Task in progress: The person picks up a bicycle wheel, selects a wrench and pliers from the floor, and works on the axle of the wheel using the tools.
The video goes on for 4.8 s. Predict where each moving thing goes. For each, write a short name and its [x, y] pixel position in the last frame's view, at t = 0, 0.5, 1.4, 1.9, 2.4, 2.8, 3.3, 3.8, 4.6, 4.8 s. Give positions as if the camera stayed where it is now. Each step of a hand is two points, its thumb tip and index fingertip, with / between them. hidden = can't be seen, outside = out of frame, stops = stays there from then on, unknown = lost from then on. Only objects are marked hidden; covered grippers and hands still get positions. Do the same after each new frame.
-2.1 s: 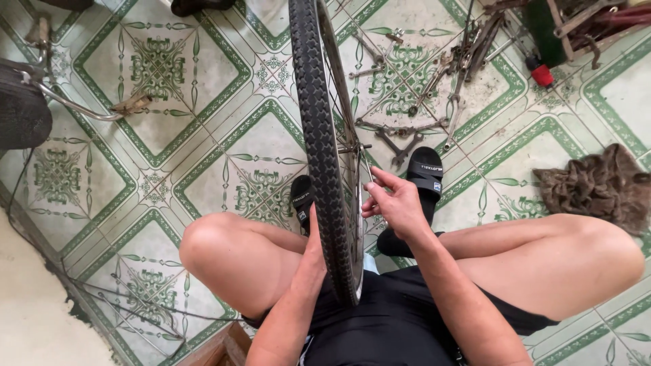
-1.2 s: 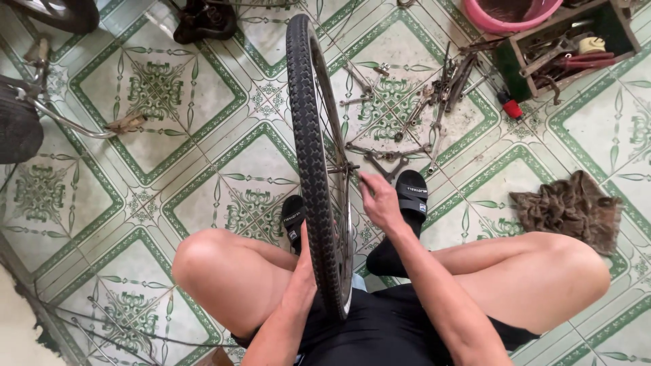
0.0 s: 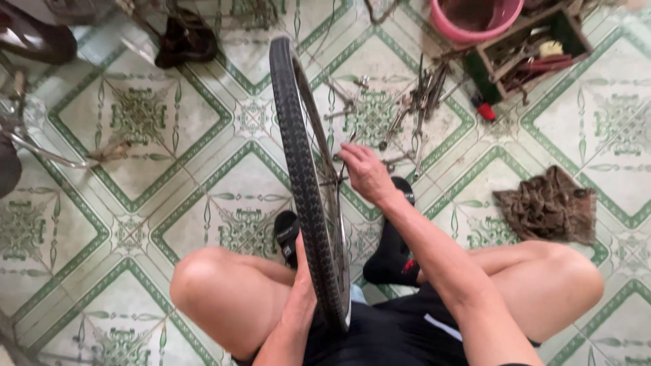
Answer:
small metal wrench: [342, 167] [360, 200] [351, 193] [352, 191] [351, 191] [352, 189] [352, 191] [349, 191] stops
left hand: [308, 216]/[323, 219] [304, 211]/[318, 213] [311, 218]/[320, 214] [320, 219]/[323, 212] [312, 216]/[325, 216] [320, 218]/[326, 212] [316, 217]/[324, 214] [311, 216]/[324, 216] [315, 228]/[322, 229] [315, 227]/[323, 229]
right hand: [350, 164]/[342, 153] [365, 208]/[361, 205] [359, 203]/[359, 197] [360, 198]/[359, 193] [359, 198]/[358, 196] [359, 196]/[361, 199] [360, 197]/[361, 197] [354, 201]/[354, 196] [350, 204]/[352, 192] [347, 207]/[350, 195]

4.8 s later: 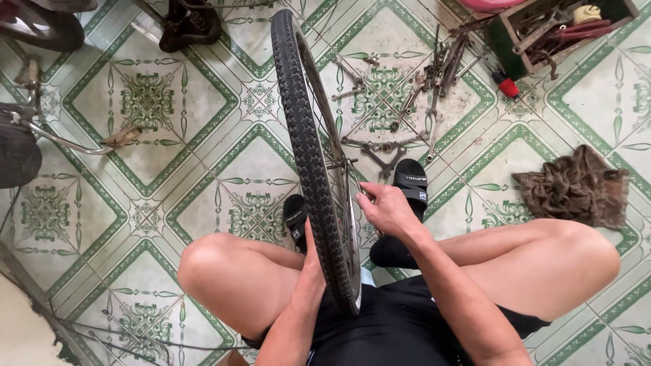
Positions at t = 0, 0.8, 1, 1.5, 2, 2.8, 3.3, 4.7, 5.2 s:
small metal wrench: [358, 180] [359, 175] [357, 174] [355, 182] [355, 168] [369, 201] [365, 199] [353, 164] [358, 163]
right hand: [359, 195]/[362, 183] [358, 180]/[357, 172] [357, 183]/[354, 173] [354, 187]/[354, 177] [354, 168]/[352, 162] [365, 194]/[365, 191] [357, 193]/[356, 191] [356, 169]/[349, 157] [359, 170]/[356, 162]

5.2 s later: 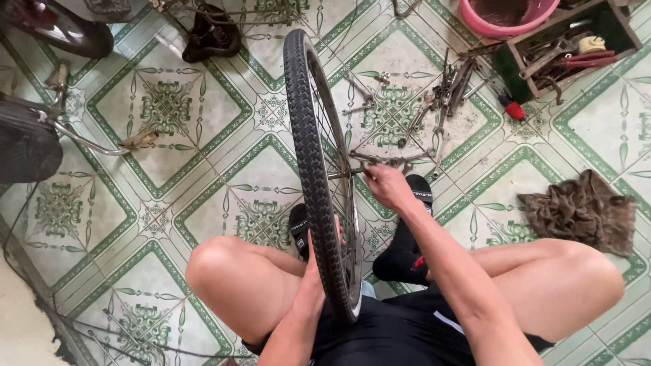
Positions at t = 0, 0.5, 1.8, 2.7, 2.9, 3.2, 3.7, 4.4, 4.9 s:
bicycle wheel with black tire: [322, 175] [324, 174] [318, 172] [316, 172] [314, 174] [318, 174] [327, 175] [348, 165] [335, 182]
small metal wrench: [365, 171] [373, 206] [366, 187] [363, 171] [375, 204] [371, 210] [370, 206] [373, 193] [363, 183]
left hand: [330, 224]/[334, 217] [326, 215]/[339, 221] [340, 226]/[340, 216] [329, 228]/[329, 214] [334, 224]/[334, 215] [335, 223]/[339, 221] [337, 219]/[343, 229] [344, 207]/[336, 196] [335, 215]/[339, 211]
right hand: [366, 177]/[364, 170] [368, 205]/[366, 203] [364, 190]/[362, 181] [367, 179]/[365, 173] [370, 201]/[370, 194] [366, 203]/[364, 201] [364, 198]/[363, 204] [369, 194]/[368, 186] [362, 183]/[364, 176]

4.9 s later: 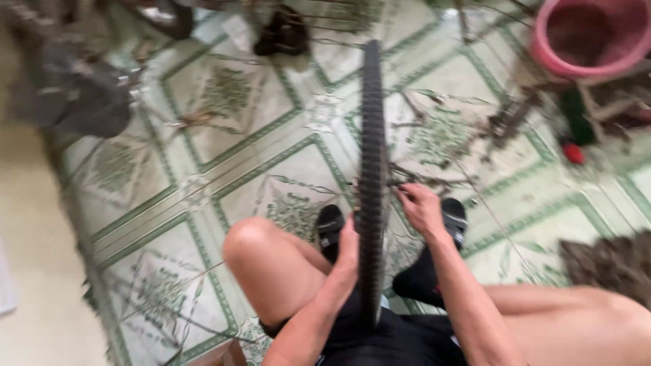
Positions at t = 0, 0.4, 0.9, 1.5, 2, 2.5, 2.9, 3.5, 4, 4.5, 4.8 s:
bicycle wheel with black tire: [372, 185] [363, 181] stops
small metal wrench: [399, 191] [398, 180] [400, 218] [402, 217] [402, 215] [403, 211] [404, 209] [402, 205] [404, 175] [406, 223] [404, 221]
left hand: [367, 217]/[371, 214] [367, 225]/[367, 232] [366, 222]/[369, 233] [367, 222]/[370, 236] [371, 221]/[374, 234] [372, 223]/[373, 235] [370, 228]/[372, 232] [366, 224]/[368, 222] [370, 222]/[372, 221] [352, 237]/[367, 226] [351, 233]/[364, 223]
right hand: [398, 191]/[402, 185] [399, 185]/[395, 171] [397, 209]/[394, 209] [398, 206]/[393, 208] [399, 202]/[393, 205] [400, 204]/[399, 198] [399, 202]/[402, 194] [399, 201]/[399, 192] [404, 181]/[401, 167] [402, 215]/[402, 216] [400, 212]/[396, 213]

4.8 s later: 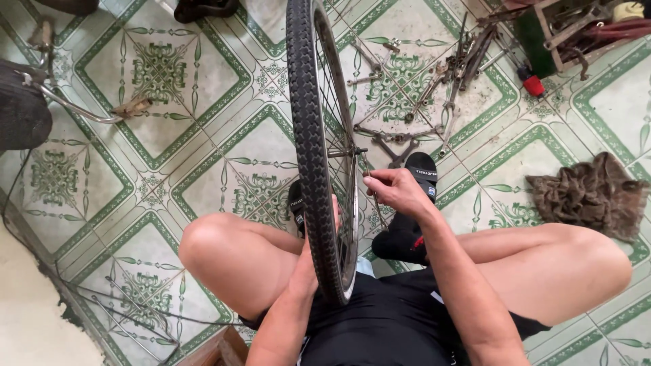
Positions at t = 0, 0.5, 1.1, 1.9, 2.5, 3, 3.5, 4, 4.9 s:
small metal wrench: [372, 188] [373, 186] [373, 188] [366, 162] [369, 164] [371, 146] [375, 186] stops
left hand: [320, 210]/[333, 197] [324, 212]/[331, 198] [328, 206]/[334, 211] [337, 220]/[341, 205] [353, 195]/[354, 179] [350, 204]/[355, 188] [335, 201]/[336, 193] [337, 196]/[339, 196] [339, 199]/[341, 210]
right hand: [367, 180]/[364, 181] [365, 174]/[362, 181] [365, 174]/[362, 179] [364, 167]/[363, 159] [368, 166]/[363, 160] [377, 151]/[372, 140] [369, 176]/[370, 169] [365, 174]/[364, 174] [366, 172]/[364, 173]

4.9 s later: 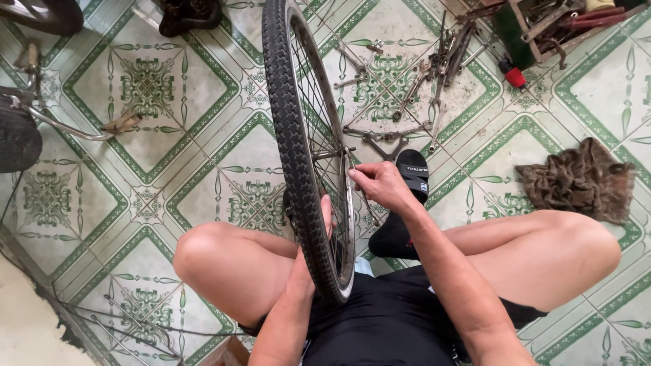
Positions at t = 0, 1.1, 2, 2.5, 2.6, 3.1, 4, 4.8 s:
bicycle wheel with black tire: [308, 153] [305, 155] [303, 155] [315, 159] [319, 160] [333, 160] [371, 148] [340, 148]
small metal wrench: [362, 189] [350, 150] [362, 179] [354, 173] [354, 173] [360, 168] hidden [385, 168]
black-handled pliers: hidden [315, 192] hidden hidden hidden [323, 195] [344, 180] hidden
left hand: [327, 200]/[330, 211] [329, 199]/[334, 202] [323, 206]/[327, 206] [317, 200]/[327, 201] [322, 199]/[329, 198] [343, 201]/[336, 193] [354, 189]/[342, 176] [337, 192]/[347, 198]
right hand: [352, 172]/[350, 174] [353, 157]/[349, 146] [358, 187]/[358, 175] [355, 184]/[355, 178] [354, 183]/[356, 182] [362, 179]/[362, 178] [384, 184]/[377, 187] [389, 187]/[389, 173]

